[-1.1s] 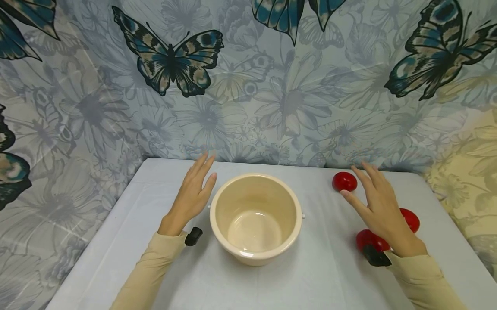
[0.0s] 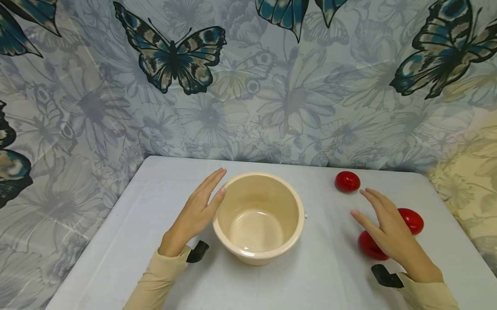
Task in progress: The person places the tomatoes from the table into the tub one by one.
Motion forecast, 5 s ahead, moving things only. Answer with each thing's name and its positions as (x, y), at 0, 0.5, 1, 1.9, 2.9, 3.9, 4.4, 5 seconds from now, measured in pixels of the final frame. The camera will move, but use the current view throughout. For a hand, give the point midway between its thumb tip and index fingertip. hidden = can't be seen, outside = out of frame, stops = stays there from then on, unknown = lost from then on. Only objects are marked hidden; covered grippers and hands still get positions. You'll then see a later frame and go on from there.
red tomato: (374, 245) (374, 245) (374, 245) (374, 242) (373, 241) (361, 229) (357, 216) (350, 209)
left hand: (232, 179) (239, 188) stops
right hand: (365, 202) (372, 210) (373, 223) (373, 240) (371, 240) (359, 228) (354, 217) (347, 210)

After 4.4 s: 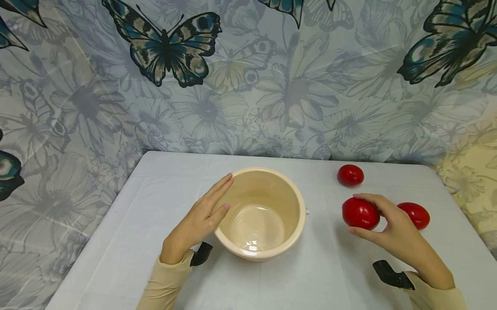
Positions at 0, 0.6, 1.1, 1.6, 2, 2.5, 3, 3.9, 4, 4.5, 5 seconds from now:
red tomato: (361, 214) (353, 206) (345, 198) (336, 193) (328, 191) (310, 188) (290, 193) (264, 204) (263, 206) (255, 212) (252, 220)
right hand: (358, 214) (350, 207) (344, 199) (335, 196) (328, 194) (311, 190) (289, 197) (262, 206) (261, 209) (255, 217) (254, 226)

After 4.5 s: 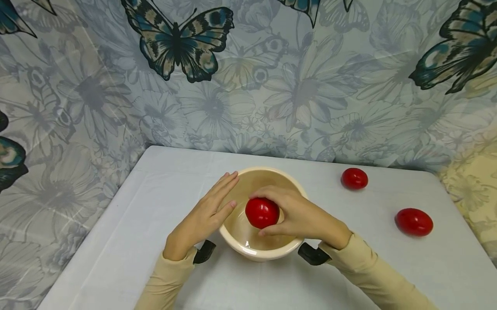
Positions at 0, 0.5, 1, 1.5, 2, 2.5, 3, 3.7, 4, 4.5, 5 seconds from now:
red tomato: (262, 212) (259, 220) (259, 226) (260, 231) (262, 233) (265, 219) stops
right hand: (261, 217) (259, 226) (260, 233) (262, 236) (264, 238) (265, 237) (261, 229) (255, 226) (256, 224) (272, 213) (294, 195)

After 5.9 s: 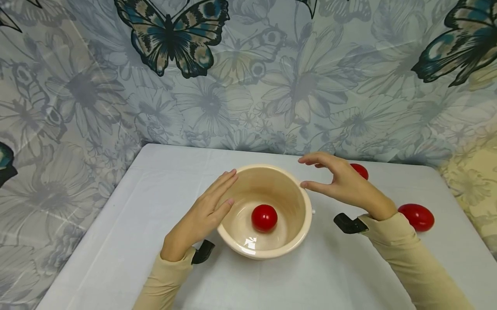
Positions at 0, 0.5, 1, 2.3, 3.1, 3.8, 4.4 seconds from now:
red tomato: (358, 172) (358, 172) (358, 172) (351, 172) (351, 174) (351, 172) (345, 173)
right hand: (309, 175) (317, 172) (326, 170) (348, 169) (352, 176) (351, 174) (345, 175)

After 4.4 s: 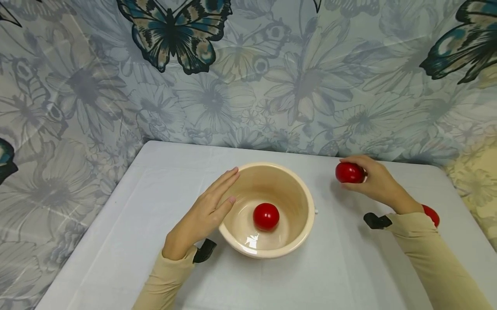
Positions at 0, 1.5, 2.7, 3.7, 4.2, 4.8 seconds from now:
red tomato: (350, 172) (351, 174) (338, 179) (310, 196) (293, 206) (280, 211)
right hand: (349, 175) (348, 174) (335, 177) (309, 194) (292, 205) (279, 211)

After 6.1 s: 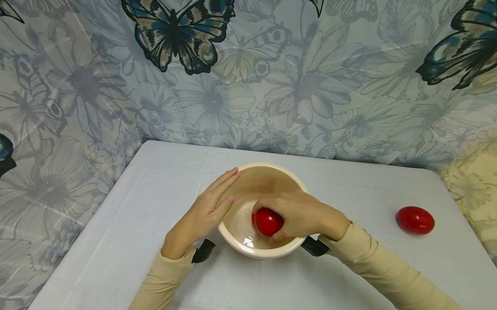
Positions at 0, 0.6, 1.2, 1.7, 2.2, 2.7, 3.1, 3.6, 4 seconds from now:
red tomato: (269, 221) (267, 224) (267, 238) stops
right hand: (271, 227) (270, 230) (266, 227) (264, 224) (262, 222) (267, 215) (279, 208) (290, 202) (298, 199)

